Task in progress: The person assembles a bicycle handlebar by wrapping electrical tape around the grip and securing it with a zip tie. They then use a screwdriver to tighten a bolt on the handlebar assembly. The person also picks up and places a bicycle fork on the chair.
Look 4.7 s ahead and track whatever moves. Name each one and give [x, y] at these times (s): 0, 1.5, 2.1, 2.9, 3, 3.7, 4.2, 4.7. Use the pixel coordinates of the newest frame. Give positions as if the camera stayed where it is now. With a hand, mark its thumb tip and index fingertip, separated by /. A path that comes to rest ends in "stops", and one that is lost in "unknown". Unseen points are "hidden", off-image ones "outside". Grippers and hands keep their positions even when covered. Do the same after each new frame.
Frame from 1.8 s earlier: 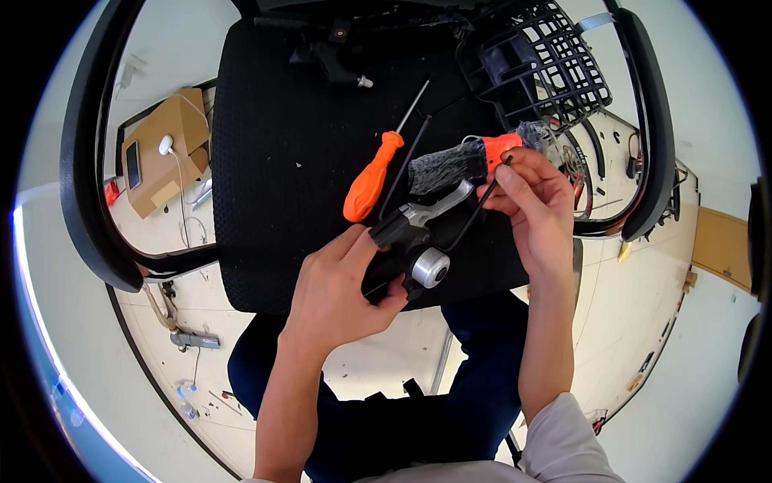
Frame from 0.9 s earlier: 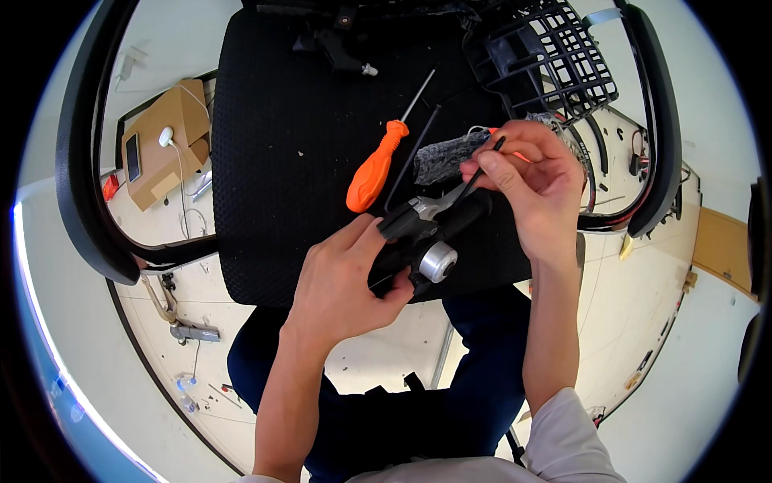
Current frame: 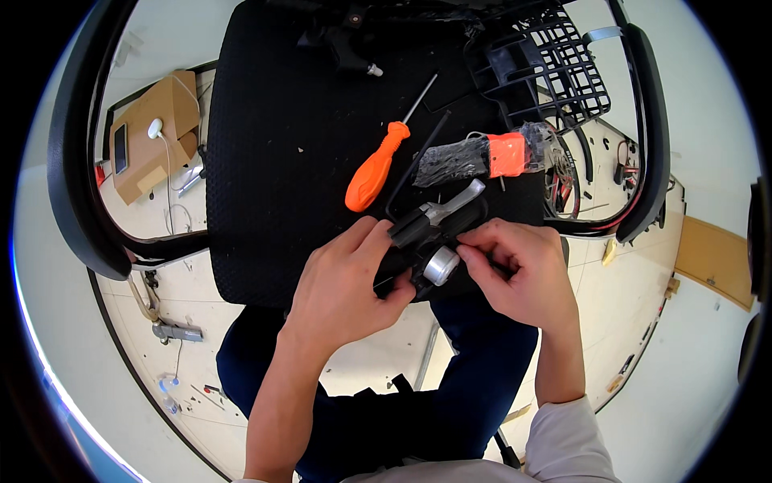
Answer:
black handlebar with silver brake lever and bell: [420, 244] [407, 257] [402, 263] [375, 247] [371, 247] [366, 237] [373, 232] [387, 234]
black L-shaped hex key: [473, 248] [464, 275] [445, 267] [440, 241] [442, 240] [411, 242] [435, 219] [460, 209]
left hand: [400, 278]/[395, 234] [394, 291]/[383, 252] [389, 296]/[375, 249] [357, 292]/[351, 254] [353, 291]/[347, 253] [352, 283]/[348, 247] [400, 227]/[416, 210] [404, 215]/[421, 200]
right hand: [470, 254]/[474, 245] [459, 269]/[450, 264] [457, 280]/[451, 269] [441, 246]/[429, 231] [449, 243]/[436, 230] [419, 255]/[417, 243] [444, 235]/[433, 195] [457, 214]/[472, 195]

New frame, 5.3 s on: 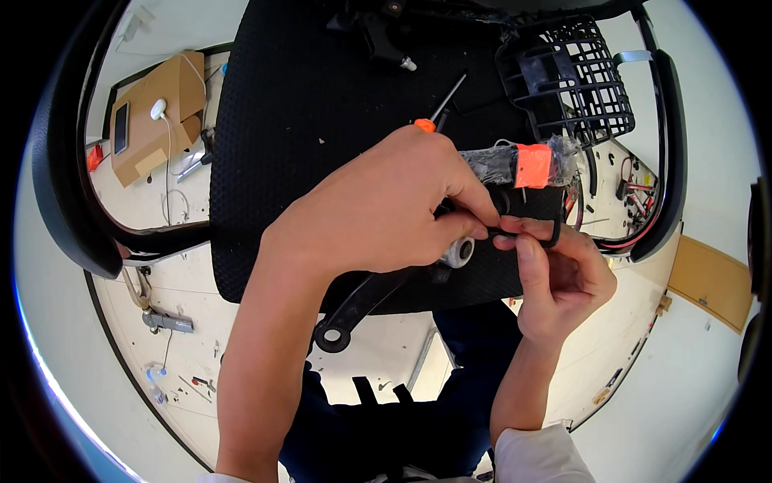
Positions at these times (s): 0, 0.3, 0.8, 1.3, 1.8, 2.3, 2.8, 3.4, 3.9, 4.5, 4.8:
black handlebar with silver brake lever and bell: [432, 251] [439, 254] [435, 257] [429, 258] [416, 267] [401, 276] [388, 284] [365, 280] [349, 292] stops
black L-shaped hex key: [516, 234] [522, 228] [516, 229] [518, 234] [511, 243] [497, 252] [478, 272] [448, 254] [417, 276] [407, 273] [404, 270]
left hand: [459, 232]/[483, 220] [474, 227]/[490, 213] [470, 238]/[485, 220] [470, 249]/[465, 224] [471, 245]/[484, 233] [453, 254]/[466, 241] [433, 266]/[458, 253] [411, 257]/[423, 241] [393, 279]/[413, 258] [389, 285]/[405, 261] [394, 280]/[410, 257]
right hand: [514, 238]/[529, 224] [524, 224]/[538, 205] [504, 230]/[514, 187] [497, 232]/[509, 215] [493, 246]/[501, 223] [532, 284]/[535, 258] [529, 275]/[523, 271] [496, 279]/[487, 272] [462, 312]/[439, 281] [437, 305]/[413, 297] [432, 313]/[392, 260]

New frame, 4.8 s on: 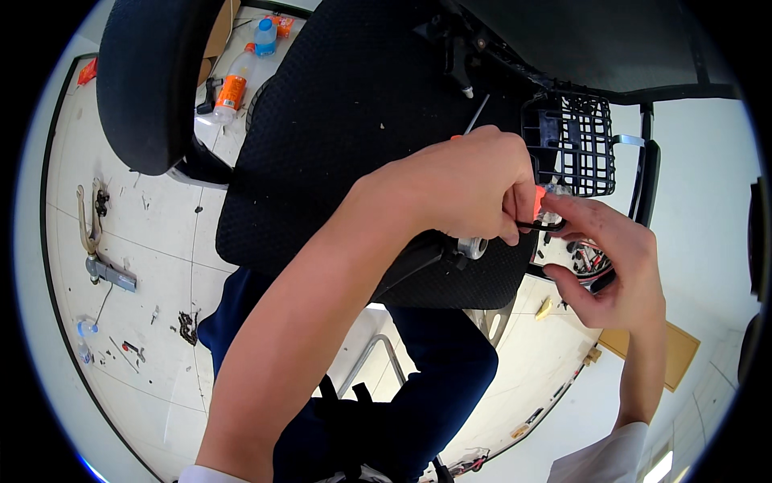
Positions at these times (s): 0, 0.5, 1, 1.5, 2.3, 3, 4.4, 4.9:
black handlebar with silver brake lever and bell: [448, 243] [449, 243] [448, 242] [463, 237] [453, 242] [568, 238] [584, 228] [571, 183]
black L-shaped hex key: [531, 226] [527, 219] [528, 229] [540, 221] [526, 228] [614, 215] [650, 254] [616, 229]
left hand: [508, 236]/[520, 222] [502, 235]/[499, 211] [502, 229]/[516, 220] [510, 222]/[521, 212] [500, 225]/[516, 219] [563, 231]/[571, 206] [586, 266]/[572, 240] [583, 218]/[550, 166]
right hand: [551, 256]/[553, 209] [548, 242]/[546, 219] [553, 232]/[561, 197] [554, 233]/[553, 215] [546, 242]/[536, 227] [628, 230]/[617, 216] [647, 260]/[646, 247] [616, 242]/[619, 214]

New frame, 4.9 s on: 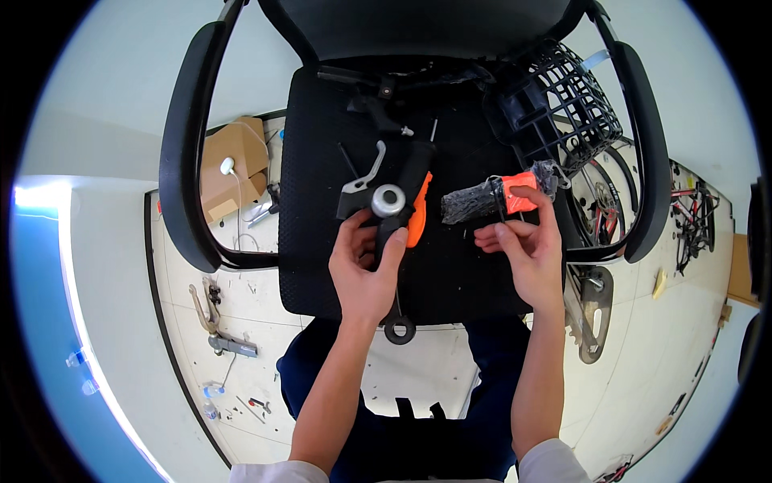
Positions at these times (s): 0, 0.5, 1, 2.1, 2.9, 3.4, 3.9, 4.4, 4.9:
black handlebar with silver brake lever and bell: [386, 211] [412, 193] [441, 185] [444, 182] [436, 180] [422, 181] [428, 181] [433, 176] [431, 173]
black L-shaped hex key: [501, 210] [490, 210] [507, 195] [495, 190] [487, 189] [473, 194] [481, 192] [486, 176] [487, 183]
left hand: [400, 233]/[369, 209] [428, 215]/[403, 174] [423, 198]/[421, 172] [430, 191]/[428, 169] [423, 191]/[422, 169] [405, 193]/[409, 172] [409, 195]/[411, 173] [419, 190]/[419, 169] [422, 187]/[420, 165]
right hand: [502, 225]/[506, 191] [495, 221]/[491, 192] [518, 197]/[499, 183] [511, 193]/[499, 201] [501, 198]/[497, 206] [486, 206]/[496, 204] [493, 185]/[487, 181] [508, 179]/[508, 179] [508, 181]/[510, 192]

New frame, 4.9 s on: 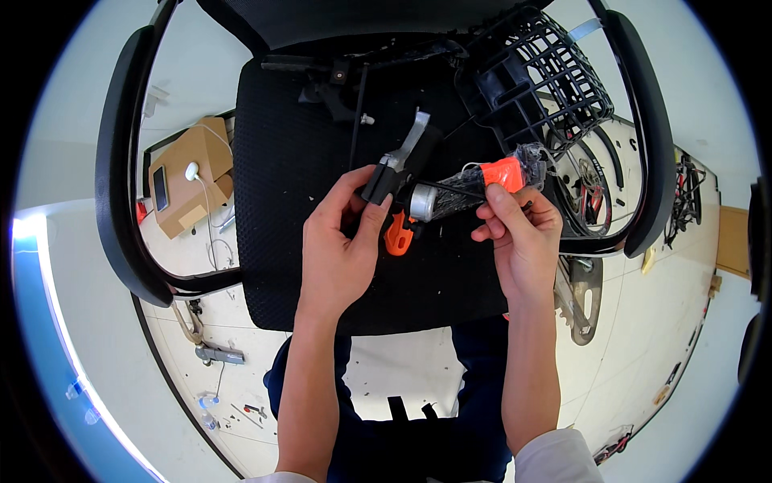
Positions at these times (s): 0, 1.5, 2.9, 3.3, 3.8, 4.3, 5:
black handlebar with silver brake lever and bell: [393, 182] [386, 183] [382, 184] [381, 185] [379, 185] [372, 184] [390, 194]
black L-shaped hex key: [468, 193] [465, 184] [461, 189] [459, 189] [456, 176] [452, 186] [463, 192]
left hand: [381, 202]/[378, 173] [373, 203]/[372, 175] [370, 203]/[367, 177] [368, 203]/[366, 178] [366, 203]/[363, 178] [362, 202]/[362, 178] [369, 209]/[374, 182]
right hand: [497, 189]/[500, 204] [478, 189]/[478, 163] [451, 187]/[447, 178] [444, 190]/[442, 178] [435, 183]/[437, 167] [431, 192]/[430, 174] [436, 187]/[436, 185]

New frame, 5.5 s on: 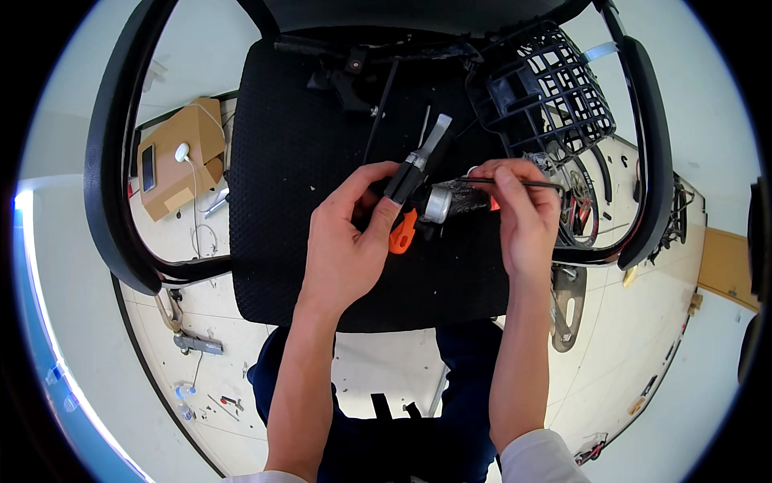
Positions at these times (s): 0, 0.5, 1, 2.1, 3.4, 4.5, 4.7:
black handlebar with silver brake lever and bell: [411, 185] [417, 184] [421, 186] [376, 150] [415, 181] [394, 164] [395, 166]
black L-shaped hex key: [509, 182] [485, 167] [478, 162] [523, 159] [462, 152] [477, 171] [465, 178]
left hand: [396, 201]/[394, 175] [402, 199]/[402, 173] [406, 197]/[405, 174] [369, 175]/[363, 147] [396, 194]/[393, 164] [394, 186]/[378, 153] [394, 191]/[379, 158]
right hand: [501, 170]/[486, 168] [443, 179]/[443, 179] [433, 184]/[442, 182] [478, 170]/[487, 170] [424, 162]/[429, 169] [476, 167]/[464, 161] [474, 188]/[466, 171]

